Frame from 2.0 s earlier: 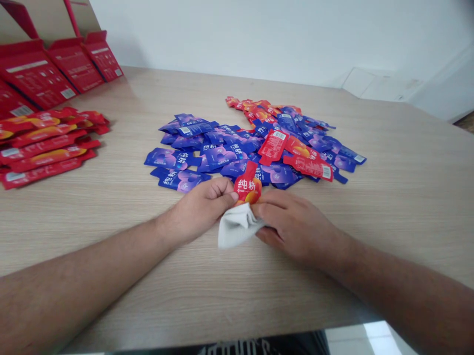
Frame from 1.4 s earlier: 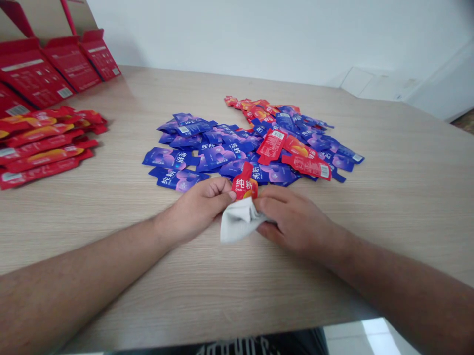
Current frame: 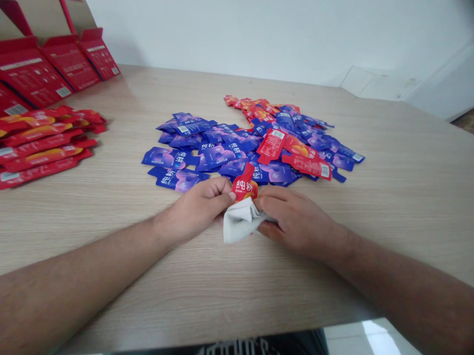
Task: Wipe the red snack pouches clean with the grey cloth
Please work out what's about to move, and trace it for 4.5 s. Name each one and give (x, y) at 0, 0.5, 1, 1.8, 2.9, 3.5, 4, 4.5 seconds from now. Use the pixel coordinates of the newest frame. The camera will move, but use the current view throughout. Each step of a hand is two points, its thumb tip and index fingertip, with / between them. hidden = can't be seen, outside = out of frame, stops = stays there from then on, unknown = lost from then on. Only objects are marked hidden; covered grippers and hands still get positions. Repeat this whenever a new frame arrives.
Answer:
red snack pouch: (243, 195) (240, 207) (242, 195) (240, 208) (240, 205) (240, 206) (241, 209) (242, 196)
grey cloth: (243, 219) (254, 194) (243, 218) (255, 193) (249, 206) (249, 204) (257, 190) (246, 215)
right hand: (258, 217)/(258, 212) (260, 208)/(263, 204) (258, 216)/(258, 211) (261, 206)/(265, 202) (258, 210)/(262, 204) (259, 209)/(263, 204) (261, 202)/(267, 199) (259, 215)/(260, 210)

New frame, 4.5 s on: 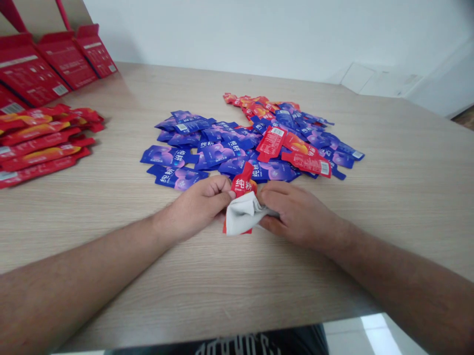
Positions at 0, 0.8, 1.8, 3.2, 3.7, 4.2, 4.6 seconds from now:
red snack pouch: (241, 193) (240, 190) (240, 192) (243, 215) (241, 197) (240, 216) (240, 215)
grey cloth: (245, 213) (246, 206) (241, 220) (262, 181) (238, 223) (257, 188) (254, 194)
left hand: (239, 195)/(232, 201) (238, 193)/(229, 198) (236, 192)/(227, 200) (242, 206)/(233, 213) (238, 196)/(230, 203) (241, 207)/(234, 210) (241, 204)/(232, 206)
right hand: (259, 213)/(259, 207) (258, 213)/(258, 208) (256, 220)/(254, 214) (261, 194)/(269, 190) (255, 224)/(253, 218) (260, 200)/(268, 195) (259, 204)/(264, 199)

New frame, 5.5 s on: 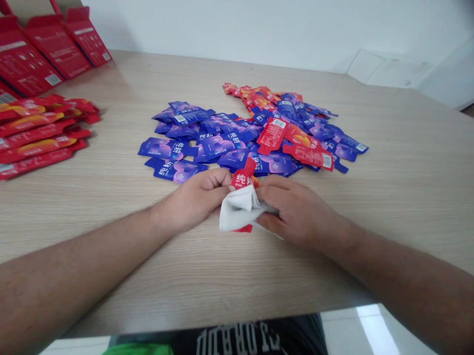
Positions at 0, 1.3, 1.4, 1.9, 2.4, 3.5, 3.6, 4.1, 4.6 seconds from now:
red snack pouch: (243, 187) (228, 204) (227, 206) (250, 204) (248, 208) (244, 207) (243, 211) (244, 201) (244, 195)
grey cloth: (241, 208) (282, 186) (282, 188) (279, 186) (283, 183) (259, 180) (253, 190) (251, 194) (249, 194)
left hand: (240, 192)/(231, 197) (242, 196)/(240, 202) (243, 197)/(242, 205) (244, 183)/(241, 193) (244, 196)/(234, 200) (245, 196)/(234, 198) (246, 197)/(233, 199) (246, 193)/(232, 195) (242, 186)/(232, 191)
right hand: (255, 216)/(256, 211) (284, 186)/(268, 181) (284, 189)/(267, 185) (274, 178)/(266, 177) (273, 174)/(270, 172) (264, 196)/(271, 192) (263, 200)/(267, 195) (264, 200)/(266, 195) (261, 207)/(260, 200)

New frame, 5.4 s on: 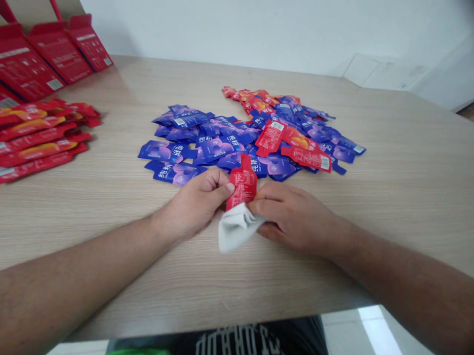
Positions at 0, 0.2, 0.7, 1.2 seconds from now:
grey cloth: (238, 227) (248, 198) (246, 206) (246, 203)
right hand: (258, 217)/(253, 212) (259, 210)/(256, 203) stops

